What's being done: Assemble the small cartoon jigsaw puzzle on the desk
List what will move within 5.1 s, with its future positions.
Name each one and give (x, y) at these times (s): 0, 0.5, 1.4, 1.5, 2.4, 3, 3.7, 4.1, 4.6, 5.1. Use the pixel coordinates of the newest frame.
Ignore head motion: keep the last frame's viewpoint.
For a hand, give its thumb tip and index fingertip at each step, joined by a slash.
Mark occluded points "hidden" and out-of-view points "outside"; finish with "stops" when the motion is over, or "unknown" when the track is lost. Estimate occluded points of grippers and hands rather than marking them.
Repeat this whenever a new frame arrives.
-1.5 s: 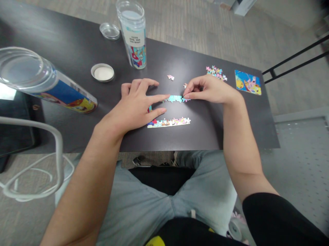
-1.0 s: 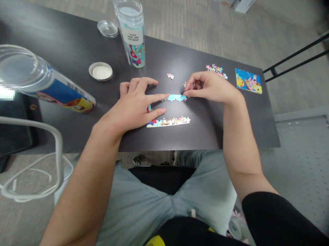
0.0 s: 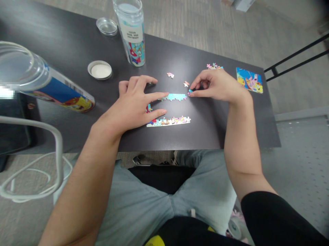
left hand: (164, 109)/(166, 97) (163, 109)/(166, 97) (171, 117)/(169, 97) (170, 117)/(169, 96) (170, 117)/(168, 96) (163, 111)/(166, 97) (158, 102)/(163, 90) (151, 94)/(154, 81) (152, 95)/(155, 83) (151, 83)/(153, 82)
right hand: (185, 98)/(192, 93) (185, 103)/(191, 96) (182, 104)/(190, 96) (182, 103)/(189, 96) (182, 104)/(190, 96) (187, 88)/(192, 86) (191, 88)/(196, 82) (190, 90)/(194, 85) (188, 87)/(192, 82) (186, 88)/(189, 85)

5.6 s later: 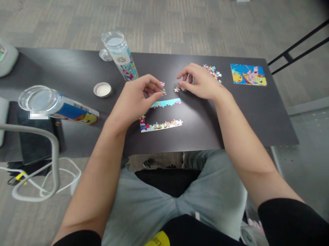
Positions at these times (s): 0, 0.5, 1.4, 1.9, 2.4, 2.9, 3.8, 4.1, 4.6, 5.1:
white and pink puzzle piece: (164, 92) (180, 105) (180, 106) (178, 104) stops
white and blue patterned puzzle piece: (182, 89) (182, 88) (183, 89) (183, 89) (183, 89) (184, 89) (186, 90) (186, 94) (184, 106) (179, 107)
left hand: (161, 95)/(162, 92) (177, 107)/(178, 106) (172, 103)/(176, 103) (159, 93)/(164, 89) (163, 98)/(167, 94) (166, 101)/(171, 95) (171, 102)/(175, 98) (173, 107)/(179, 103) (170, 104)/(176, 103) (169, 101)/(174, 101)
right hand: (176, 86)/(177, 82) (178, 92)/(180, 88) (177, 103)/(174, 95) (177, 92)/(174, 89) (178, 93)/(180, 93) (182, 93)/(181, 91) (185, 95)/(186, 91) (184, 103)/(188, 95) (181, 110)/(180, 106) (175, 108)/(179, 105)

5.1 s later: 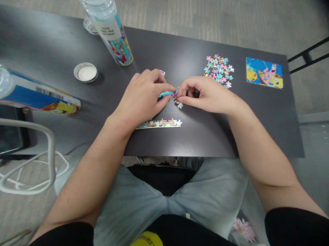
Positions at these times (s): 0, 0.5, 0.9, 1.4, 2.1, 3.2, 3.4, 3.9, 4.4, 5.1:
peach and white puzzle piece: (180, 88) (180, 88) (180, 88) (179, 89) (183, 91) (182, 104) (179, 112) (179, 113) stops
left hand: (168, 96)/(174, 96) (172, 94)/(175, 93) (171, 95)/(175, 93) (171, 96)/(177, 94) (162, 89)/(168, 85) (174, 101)/(177, 99) (174, 100)/(177, 98) (174, 101)/(178, 101) (174, 102)/(178, 100) (144, 75)/(146, 68)
right hand: (175, 104)/(180, 101) (180, 109)/(183, 105) (178, 110)/(183, 104) (173, 98)/(182, 94) (181, 97)/(186, 90) (179, 110)/(186, 105) (178, 118)/(183, 112) (176, 116)/(180, 109) (179, 113)/(179, 109) (176, 107)/(181, 99)

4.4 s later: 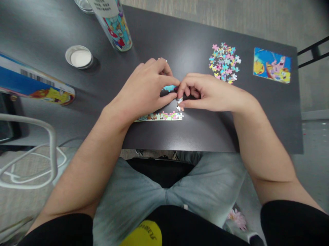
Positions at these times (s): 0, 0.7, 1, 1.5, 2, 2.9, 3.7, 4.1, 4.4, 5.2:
pink edge puzzle piece: (163, 60) (163, 60) (163, 60) (160, 62) (164, 63) (187, 114) (185, 116) stops
left hand: (176, 94)/(179, 92) (144, 62)/(146, 55) (148, 73)/(156, 64) (153, 79)/(156, 73) (156, 79)/(159, 75) (177, 100)/(184, 92) (180, 108)/(187, 87) (183, 115)/(189, 88) (182, 113)/(188, 87) (155, 73)/(154, 59)
right hand: (181, 106)/(180, 101) (178, 99)/(183, 91) (173, 102)/(176, 91) (162, 66)/(164, 63) (158, 73)/(162, 63) (185, 119)/(188, 111) (181, 113)/(188, 105) (177, 111)/(187, 94) (177, 109)/(187, 93) (175, 100)/(187, 85)

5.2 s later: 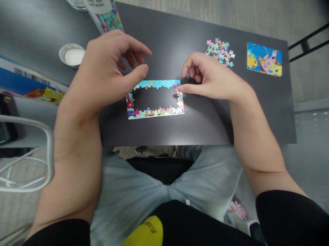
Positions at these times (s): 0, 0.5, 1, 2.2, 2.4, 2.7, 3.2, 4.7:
pile of loose puzzle pieces: (220, 53) (220, 53) (220, 53) (208, 48) (212, 58) (213, 57) stops
yellow and blue puzzle piece: hidden hidden hidden hidden hidden hidden (220, 84) (211, 99)
left hand: (152, 69)/(150, 56) (134, 106)/(132, 82) (137, 104)/(134, 85) (137, 87)/(128, 76) (129, 81)/(128, 75) (126, 79)/(128, 74) stops
right hand: (173, 96)/(184, 81) (174, 99)/(180, 83) (187, 67)/(199, 60) (193, 61)/(195, 44) (220, 36)/(200, 35) (214, 69)/(217, 58) (213, 91)/(214, 80) (224, 88)/(222, 81)

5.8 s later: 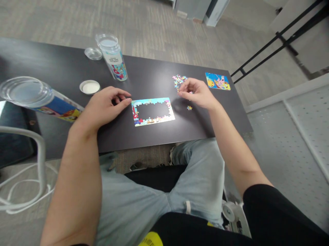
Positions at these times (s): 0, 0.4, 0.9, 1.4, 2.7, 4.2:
pale pink inner puzzle piece: (179, 92) (166, 106) (167, 112) (167, 111) (167, 108) (167, 108)
left hand: (130, 102)/(131, 98) (132, 99)/(131, 96) (163, 114)/(164, 109) (164, 111)/(164, 110) (153, 96)/(152, 97) (145, 94)/(143, 97)
right hand: (175, 97)/(179, 92) (163, 110)/(168, 105) (168, 105)/(173, 102) (169, 113)/(172, 105) (171, 92)/(180, 89) (192, 84)/(193, 83)

